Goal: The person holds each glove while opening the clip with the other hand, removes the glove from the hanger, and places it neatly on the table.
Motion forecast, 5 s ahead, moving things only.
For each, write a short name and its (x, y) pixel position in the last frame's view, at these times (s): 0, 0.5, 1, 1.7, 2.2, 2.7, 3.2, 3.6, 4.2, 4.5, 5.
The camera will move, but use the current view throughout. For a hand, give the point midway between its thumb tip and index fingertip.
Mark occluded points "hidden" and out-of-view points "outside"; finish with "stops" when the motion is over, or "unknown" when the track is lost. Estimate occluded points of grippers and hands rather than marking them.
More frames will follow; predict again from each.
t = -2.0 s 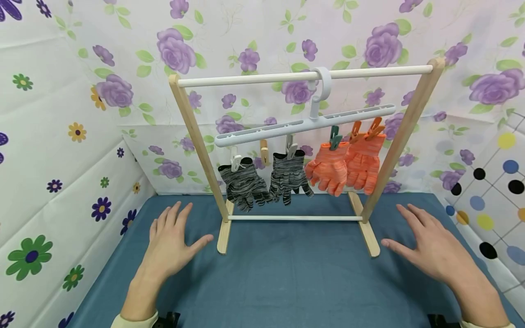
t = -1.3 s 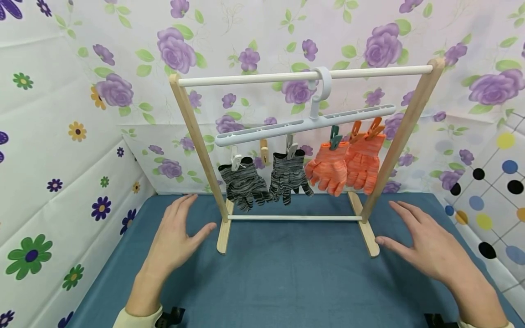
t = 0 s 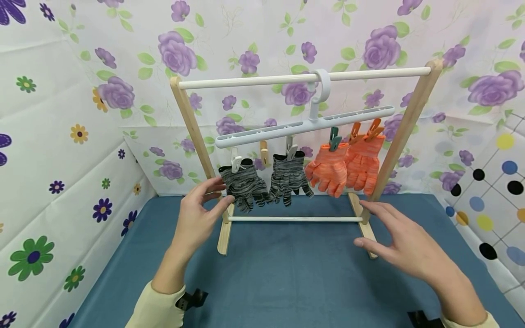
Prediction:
gray striped knit glove: (244, 185) (245, 185) (245, 189) (247, 192) (247, 192) (246, 195) (247, 198) stops
right hand: (351, 219) (331, 219) (310, 215) (277, 201) (255, 184) (243, 167) (234, 161) stops

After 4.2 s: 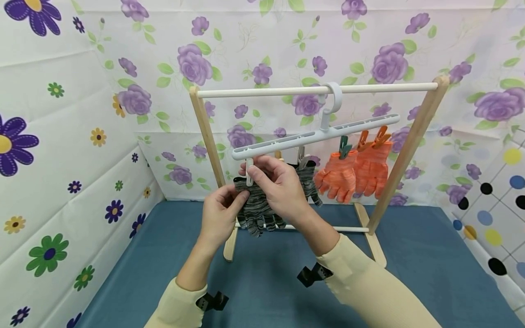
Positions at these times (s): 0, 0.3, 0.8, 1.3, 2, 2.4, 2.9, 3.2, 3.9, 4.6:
gray striped knit glove: (257, 205) (257, 205) (257, 207) (256, 209) (252, 211) (246, 211) (241, 214) (236, 214) (227, 217) (221, 217)
white clip: (249, 172) (249, 173) (249, 172) (249, 173) (248, 172) (249, 171) (249, 170) (248, 166) (247, 163) (246, 162)
left hand: (246, 191) (246, 191) (246, 193) (245, 195) (240, 198) (236, 199) (231, 200) (225, 204) (217, 205) (212, 207)

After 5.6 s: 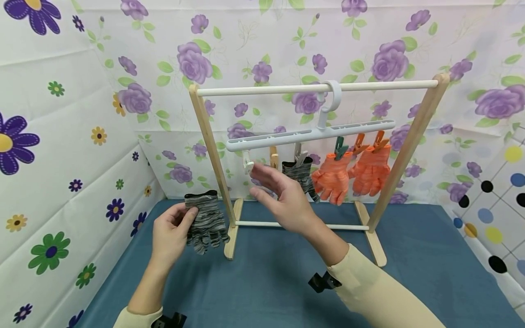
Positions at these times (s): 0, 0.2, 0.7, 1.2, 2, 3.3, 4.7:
gray striped knit glove: (206, 220) (203, 221) (191, 227) (183, 232) (172, 248) (167, 268) (164, 270)
left hand: (196, 207) (192, 208) (182, 211) (173, 215) (166, 230) (161, 246) (168, 230)
right hand: (250, 177) (253, 183) (263, 195) (275, 203) (289, 213) (305, 214) (321, 198)

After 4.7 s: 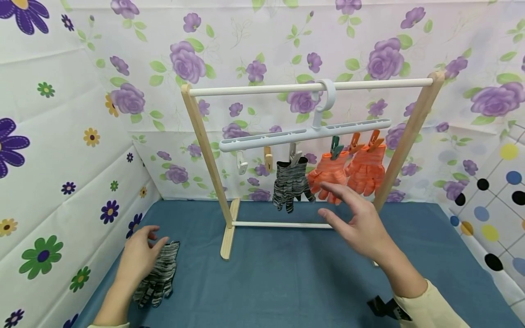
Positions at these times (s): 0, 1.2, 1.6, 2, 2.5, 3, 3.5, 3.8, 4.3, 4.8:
gray striped knit glove: (291, 183) (291, 183) (291, 183) (291, 183) (291, 183) (291, 185) (294, 188) (294, 192) (293, 196) (292, 197)
left hand: (164, 232) (209, 207) (226, 201) (243, 194) (266, 183) (278, 175) (281, 175) (282, 177) stops
right hand: (316, 198) (315, 183) (313, 179) (311, 174) (306, 169) (303, 165) (298, 158) (294, 157) (290, 152) (288, 151)

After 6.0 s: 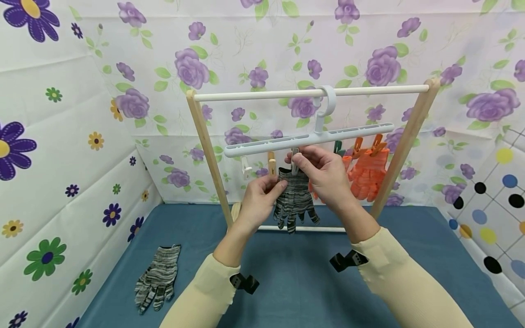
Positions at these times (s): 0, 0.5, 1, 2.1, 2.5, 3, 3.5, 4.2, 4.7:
gray striped knit glove: (294, 199) (293, 201) (290, 204) (282, 208) (279, 210) (274, 212) (268, 213) (256, 218) (244, 225)
left hand: (283, 184) (282, 187) (280, 190) (270, 197) (267, 197) (264, 197) (258, 199) (246, 203) (236, 209)
right hand: (289, 155) (289, 155) (288, 155) (287, 156) (287, 158) (290, 159) (294, 165) (302, 177) (309, 187)

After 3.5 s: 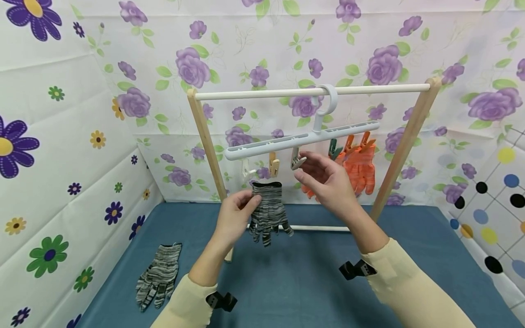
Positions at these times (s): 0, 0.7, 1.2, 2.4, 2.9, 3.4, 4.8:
gray striped knit glove: (268, 211) (256, 217) (245, 223) (220, 242) (209, 254) (209, 264) (211, 275)
left hand: (258, 198) (246, 202) (236, 208) (213, 223) (204, 234) (206, 243) (202, 243)
right hand: (294, 164) (302, 176) (309, 186) (316, 209) (323, 215) (327, 216) (334, 217)

